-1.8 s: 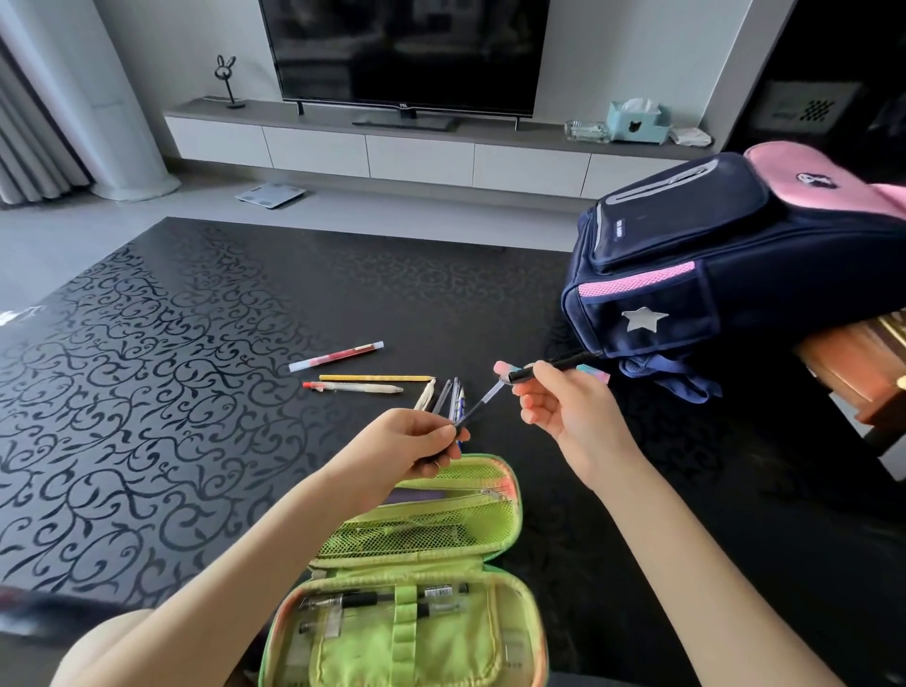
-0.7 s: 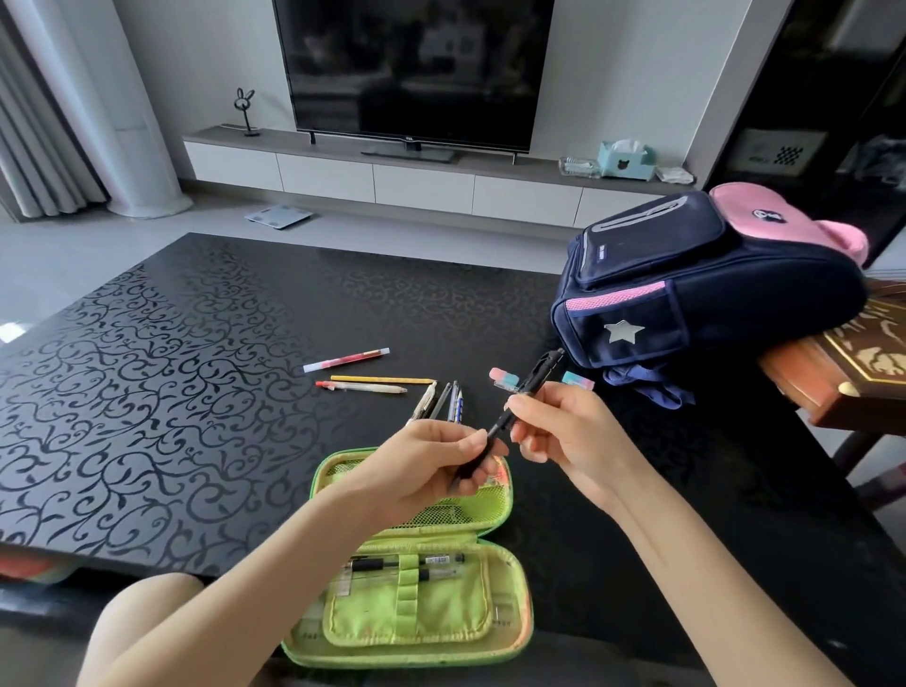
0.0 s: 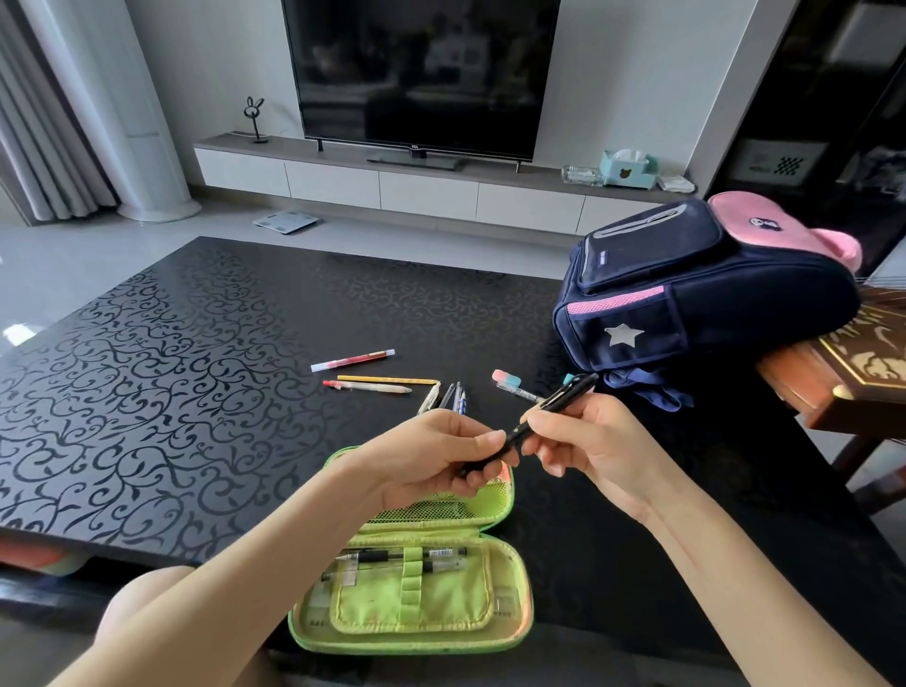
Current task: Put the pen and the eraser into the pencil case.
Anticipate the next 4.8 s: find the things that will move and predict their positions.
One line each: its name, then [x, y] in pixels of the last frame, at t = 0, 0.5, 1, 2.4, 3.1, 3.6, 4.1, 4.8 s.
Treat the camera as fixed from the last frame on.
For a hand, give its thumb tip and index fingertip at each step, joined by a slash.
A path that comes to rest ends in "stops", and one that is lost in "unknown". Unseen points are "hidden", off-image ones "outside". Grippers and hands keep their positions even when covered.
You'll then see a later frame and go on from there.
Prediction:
black pen: [524, 426] [541, 447] [528, 471] [500, 482] [454, 485] [443, 480] [293, 550] [356, 579]
left hand: [509, 439]/[520, 464] [528, 466]/[521, 471] [499, 489]/[501, 474] [469, 454]/[460, 475] [426, 443]/[447, 445] [420, 433]/[434, 449] [338, 557]/[364, 553] [347, 583]/[345, 571]
right hand: [525, 417]/[518, 425] [524, 433]/[565, 455] [540, 448]/[545, 467] [528, 457]/[539, 502] [481, 498]/[456, 529] [471, 546]/[456, 481] [474, 524]/[467, 527] [473, 554]/[467, 534]

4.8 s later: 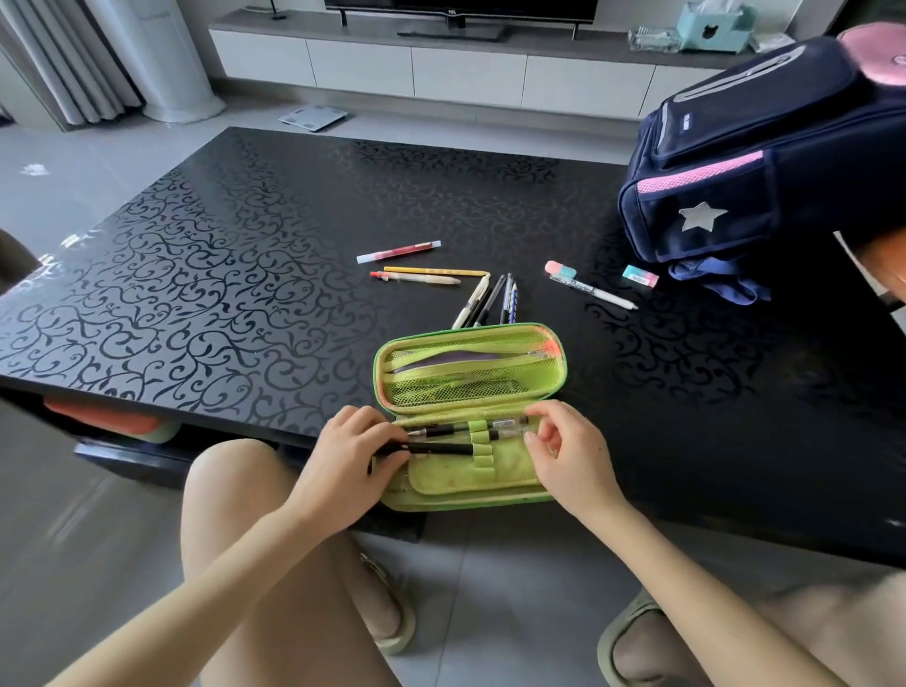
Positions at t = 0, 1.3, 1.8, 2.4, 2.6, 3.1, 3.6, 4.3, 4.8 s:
green pencil case: [471, 421] [497, 407] [498, 415] [498, 415] [498, 415] [495, 405] [495, 406] [499, 418] [493, 422]
black pen: [418, 448] [476, 432] stops
blue patterned pencil: [514, 303] [514, 303] [514, 303] [534, 280] [545, 236] [419, 424] [465, 442] [475, 442] [475, 442]
left hand: [410, 449]/[406, 440] [467, 426]/[455, 406] [415, 328]/[414, 335] [463, 301]/[462, 306] [487, 258]/[484, 270] [410, 426]/[410, 427] [465, 437]/[460, 443] [399, 289]/[400, 283] [422, 267]/[435, 270]
right hand: [528, 432]/[522, 414] [590, 344]/[586, 350] [599, 296]/[606, 289] [537, 289]/[544, 291] [553, 243]/[546, 248] [547, 403]/[543, 407] [546, 408]/[539, 410] [508, 319]/[513, 322] [510, 323]/[513, 322]

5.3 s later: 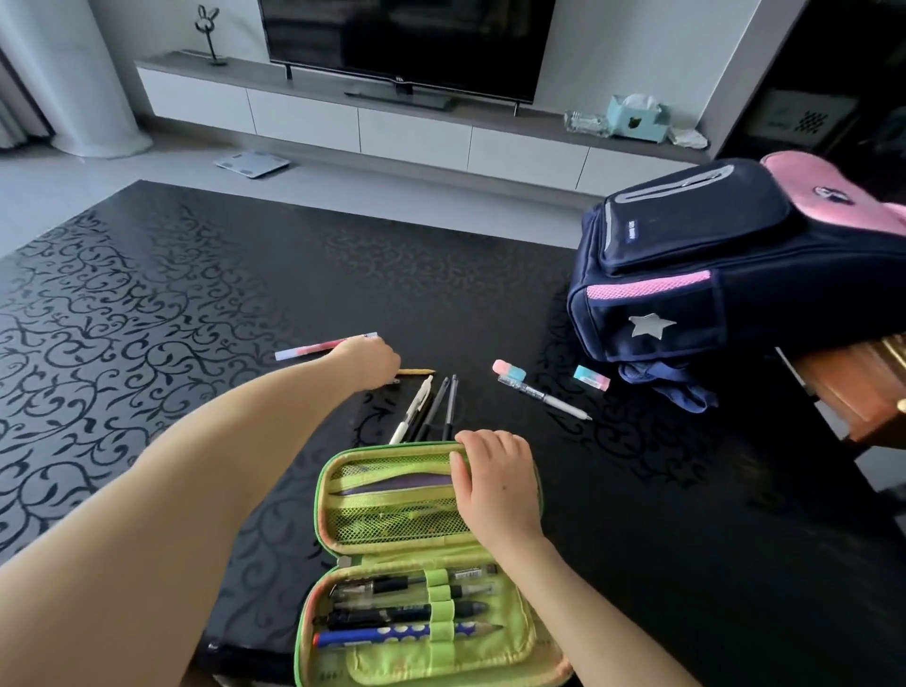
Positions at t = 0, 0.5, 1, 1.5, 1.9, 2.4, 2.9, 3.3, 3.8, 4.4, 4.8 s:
yellow pencil: [389, 371] [394, 335] [330, 668] [420, 659] [395, 657] stops
white pen and black pen bunch: [415, 411] [415, 411] [415, 411] [415, 411] [415, 411] [415, 409] [429, 410] [450, 509] [438, 662] [411, 685] [411, 685]
gray translucent pen bunch: [444, 407] [444, 407] [444, 407] [444, 407] [444, 407] [441, 398] [484, 399] [558, 374] [503, 502] [373, 642] [390, 617]
left hand: [385, 367]/[378, 357] [363, 345]/[383, 334] [311, 664]/[310, 664] [413, 660]/[406, 672] [370, 447]/[362, 455] [417, 428]/[398, 425] [412, 418]/[416, 422] [433, 509]/[430, 505] [426, 666]/[430, 616] [294, 656]/[292, 668] [345, 621]/[337, 626]
right hand: [457, 450]/[461, 449] [461, 448]/[461, 446] [495, 529]/[485, 515] [492, 587]/[481, 579] [486, 445]/[489, 455] [420, 413]/[444, 413] [486, 400]/[489, 399] [566, 379]/[561, 388] [506, 514]/[507, 518] [382, 642]/[393, 629] [421, 656]/[416, 646]

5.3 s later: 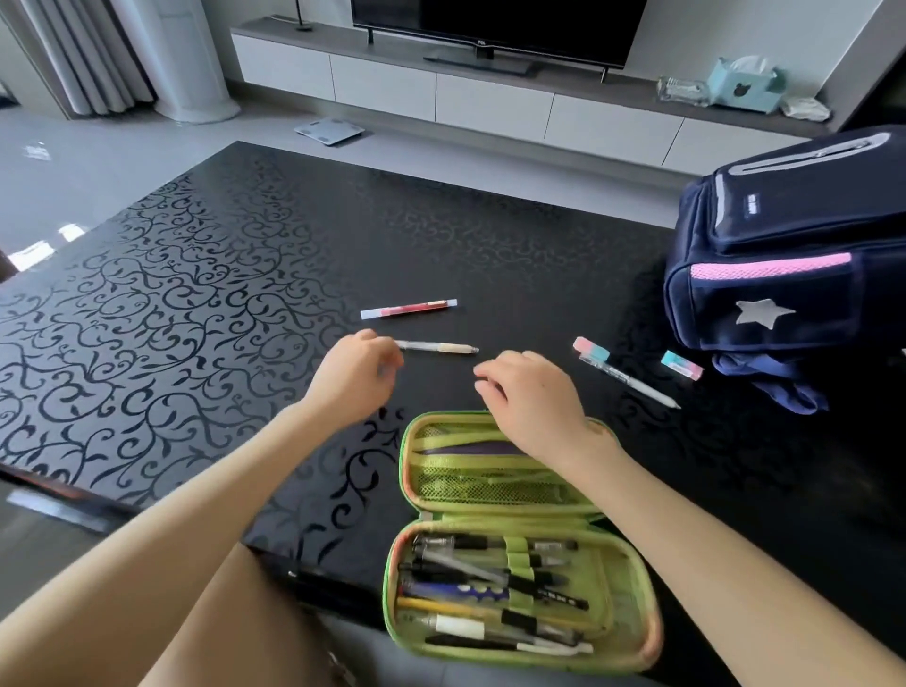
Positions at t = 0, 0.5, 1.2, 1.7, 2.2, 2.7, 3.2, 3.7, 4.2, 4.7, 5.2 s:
red and white refill tube: [409, 309] [414, 311] [499, 502] [494, 558] [481, 554] [506, 553] stops
white pen with red clicker: [429, 346] [456, 361] [616, 412] [518, 518] [483, 560] [483, 578] stops
white gel pen with black print: [631, 382] [631, 382] [621, 406] [527, 515] [488, 550] [513, 569] stops
rounded pink and blue eraser: [590, 350] [590, 350] [590, 350] [590, 350] [590, 350] [590, 350] [591, 351] [606, 388] [609, 540] [611, 571] [611, 571]
sleeved pink and blue eraser: [682, 365] [682, 365] [682, 365] [682, 365] [682, 365] [682, 365] [678, 363] [663, 402] [671, 548] [635, 595] [623, 588]
left hand: [385, 366]/[397, 363] [399, 312]/[394, 309] [474, 502]/[479, 490] [442, 524]/[457, 521] [457, 565]/[448, 533] [468, 470]/[469, 465] [577, 354]/[592, 333] [623, 385]/[602, 387] [638, 550]/[622, 522] [559, 524]/[557, 501] [564, 567]/[557, 537]
right hand: [481, 375]/[475, 374] [498, 359]/[485, 354] [648, 435]/[646, 427] [575, 527]/[557, 513] [533, 576]/[522, 559] [584, 468]/[575, 455] [664, 395]/[684, 369] [667, 420]/[672, 396] [667, 563]/[665, 534] [609, 600]/[616, 552] [616, 594]/[599, 544]

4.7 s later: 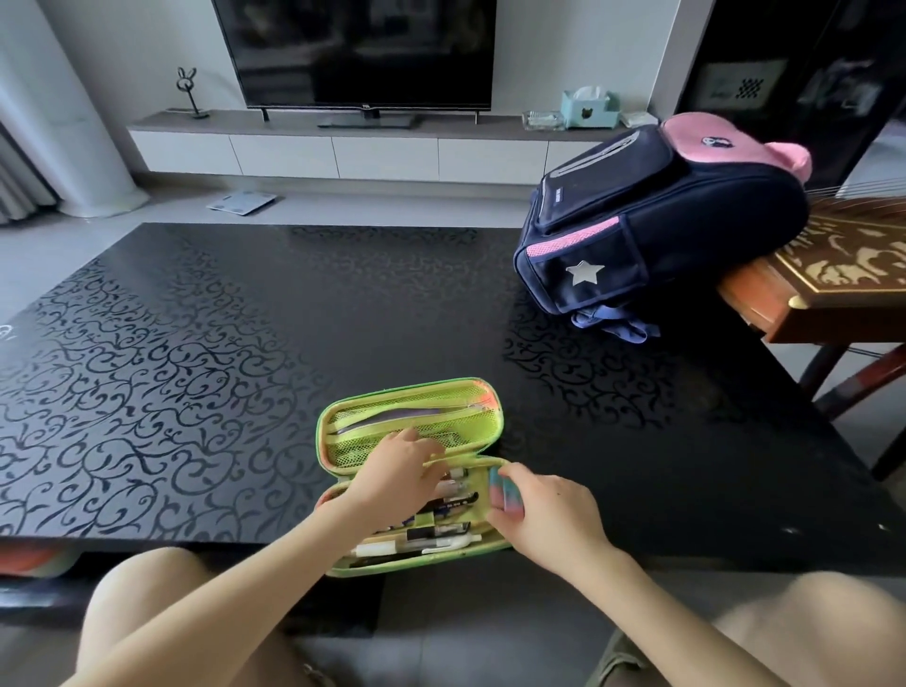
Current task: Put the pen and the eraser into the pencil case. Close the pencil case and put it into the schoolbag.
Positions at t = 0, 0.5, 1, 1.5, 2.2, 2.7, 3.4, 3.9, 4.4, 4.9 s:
green pencil case: [413, 475] [413, 475] [413, 475] [413, 475] [426, 476] [424, 475] [435, 463] [432, 460] [446, 460] [476, 469]
left hand: [445, 455]/[448, 443] [439, 473]/[449, 468] [394, 498]/[409, 493] [388, 503]/[407, 491] [373, 438]/[377, 427] [483, 399]/[468, 399] [497, 394]/[488, 399] [486, 390]/[485, 397] [437, 403]/[439, 407] [404, 429]/[383, 386]
right hand: [483, 494]/[489, 463] [489, 491]/[476, 460] [452, 485]/[452, 473] [462, 500]/[456, 493] [487, 401]/[496, 387] [490, 412]/[485, 399] [515, 412]/[508, 388] [511, 407]/[506, 390] [535, 407]/[525, 394] [569, 425]/[537, 403]

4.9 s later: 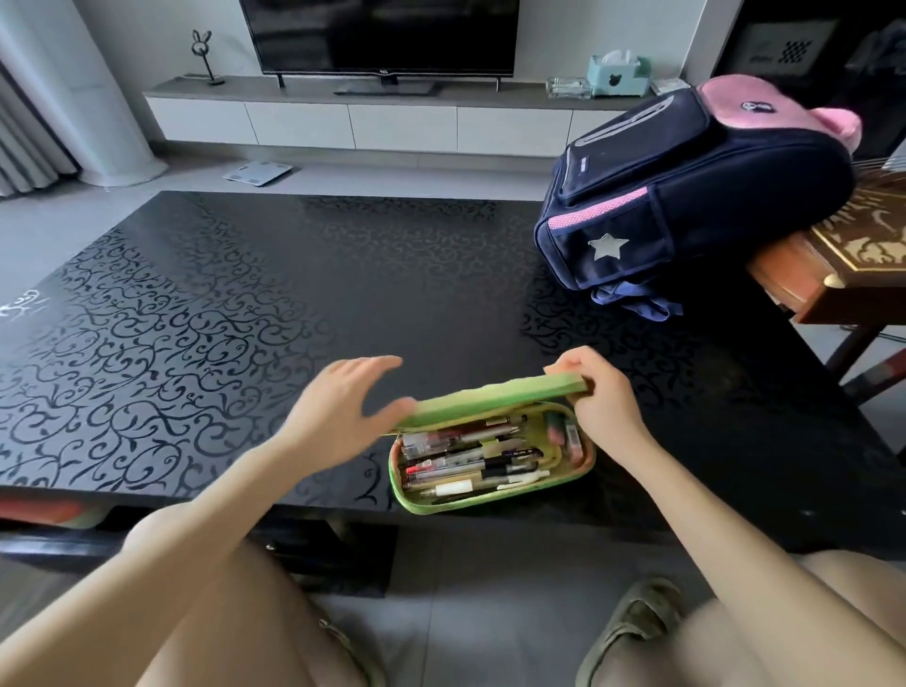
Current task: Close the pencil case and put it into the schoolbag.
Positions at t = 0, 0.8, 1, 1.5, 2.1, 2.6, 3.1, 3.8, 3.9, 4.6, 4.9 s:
green pencil case: [490, 442] [496, 447] [494, 445] [495, 445] [485, 437] [472, 440] [474, 437] [506, 447] [511, 443] [766, 385] [758, 384]
left hand: [421, 399]/[399, 357] [437, 498]/[468, 448] [457, 446]/[462, 423] [419, 400]/[429, 414] [377, 479]/[373, 496] [408, 457]/[420, 429] [432, 494]/[458, 385] [438, 463]/[495, 389] [443, 447]/[511, 382] [714, 248]/[718, 201] [713, 210]/[717, 142]
right hand: [586, 401]/[554, 378] [494, 495]/[487, 417] [481, 498]/[475, 406] [481, 493]/[479, 412] [462, 487]/[474, 406] [491, 472]/[497, 474] [470, 522]/[482, 522] [554, 398]/[548, 387] [518, 479]/[518, 393] [743, 421]/[783, 360] [730, 415]/[782, 349]

